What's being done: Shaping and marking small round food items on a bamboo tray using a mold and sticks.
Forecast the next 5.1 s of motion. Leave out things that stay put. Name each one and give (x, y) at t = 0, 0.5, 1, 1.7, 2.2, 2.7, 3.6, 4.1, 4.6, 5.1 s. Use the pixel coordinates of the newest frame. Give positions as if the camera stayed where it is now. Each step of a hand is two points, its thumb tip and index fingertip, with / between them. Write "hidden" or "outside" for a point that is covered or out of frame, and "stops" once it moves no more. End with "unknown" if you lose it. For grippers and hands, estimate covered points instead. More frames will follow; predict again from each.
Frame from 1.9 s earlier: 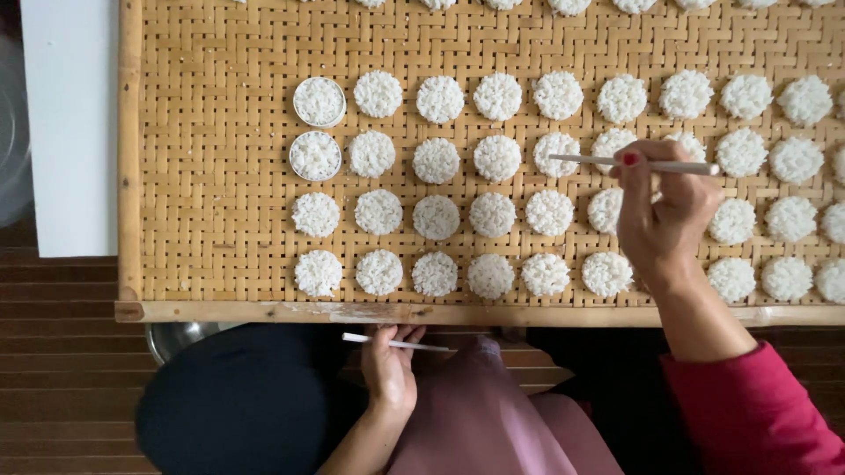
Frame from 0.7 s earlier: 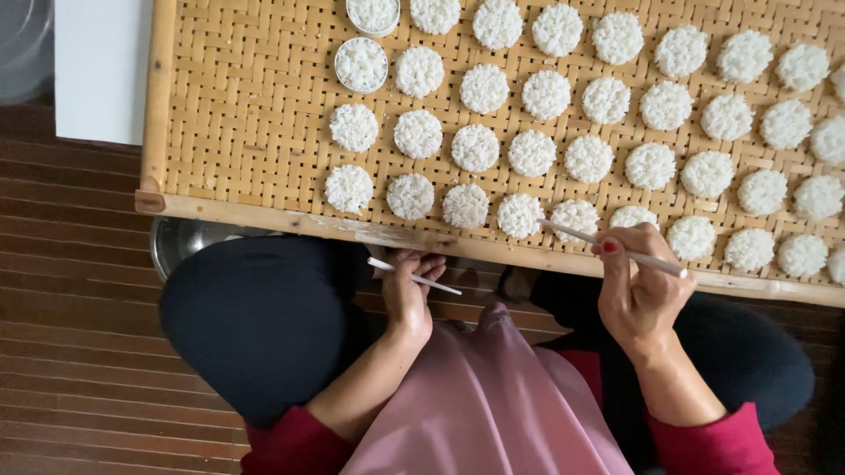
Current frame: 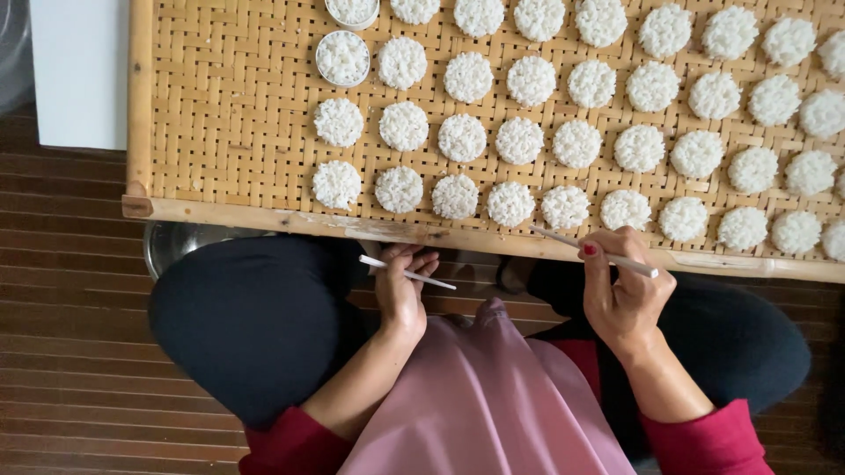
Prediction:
pale chopstick: (594, 251) (595, 231) (612, 229) (613, 225) (596, 201) (565, 210) (519, 202) (530, 193) (528, 196) (514, 186)
right hand: (591, 235)/(578, 245) (593, 222)/(582, 224) (615, 217)/(594, 219) (619, 219)/(600, 217) (597, 193)/(582, 194) (564, 198)/(553, 199) (520, 196)/(510, 198) (531, 188)/(521, 190) (529, 186)/(516, 190) (510, 171)/(498, 182)

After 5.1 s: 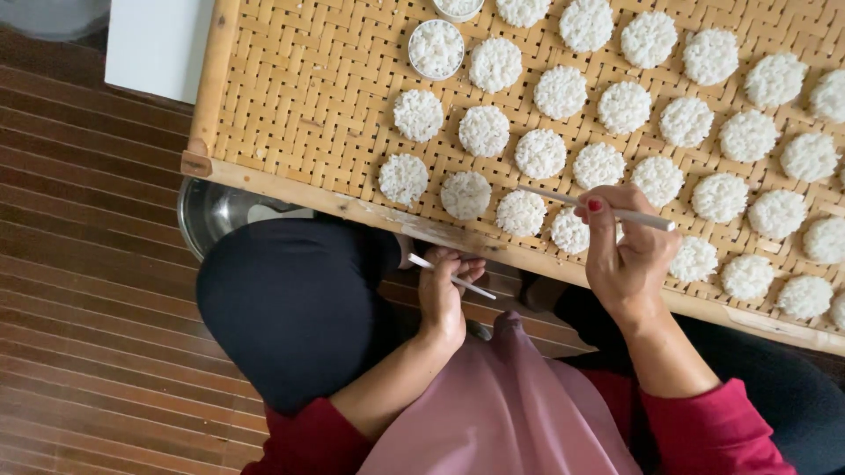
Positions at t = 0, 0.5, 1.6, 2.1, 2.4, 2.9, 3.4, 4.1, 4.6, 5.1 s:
pale chopstick: (597, 207) (591, 203) (590, 280) (592, 287) (582, 281) (578, 281) (601, 294) (670, 247) (731, 275) (725, 299)
white chopstick: (452, 277) (454, 278) (452, 274) (453, 274) (452, 273) (454, 272) (454, 272) (445, 253) (446, 254) (432, 254)
left hand: (457, 259)/(455, 253) (459, 257)/(455, 251) (457, 257)/(460, 246) (458, 258)/(461, 247) (457, 256)/(461, 247) (459, 254)/(462, 244) (458, 255)/(460, 247) (433, 226)/(434, 218) (424, 218)/(431, 215) (411, 217)/(415, 211)
right hand: (596, 192)/(579, 201) (592, 187)/(577, 199) (582, 271)/(576, 272) (586, 279)/(580, 277) (577, 276)/(570, 272) (574, 279)/(568, 273) (596, 285)/(589, 280) (670, 238)/(657, 239) (734, 264)/(715, 264) (729, 283)/(708, 289)

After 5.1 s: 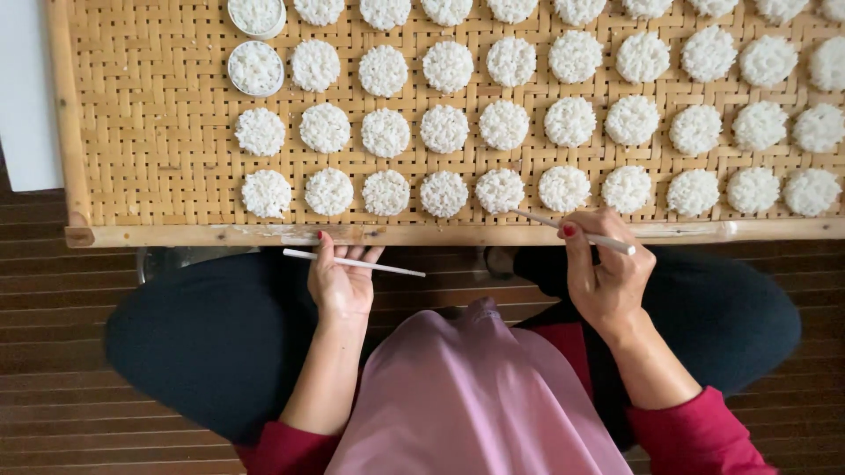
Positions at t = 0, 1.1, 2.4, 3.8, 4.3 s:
pale chopstick: (573, 231) (560, 234) (551, 191) (573, 78) (643, 40)
white chopstick: (354, 263) (357, 257) (348, 275) (353, 284) (354, 283)
left hand: (321, 233)/(328, 226) (322, 226)/(329, 219) (312, 252)/(320, 245) (315, 260)/(338, 247) (320, 258)/(340, 245)
right hand: (569, 216)/(560, 226) (559, 227)/(548, 233) (551, 185)/(540, 189) (572, 67)/(566, 72) (646, 27)/(637, 26)

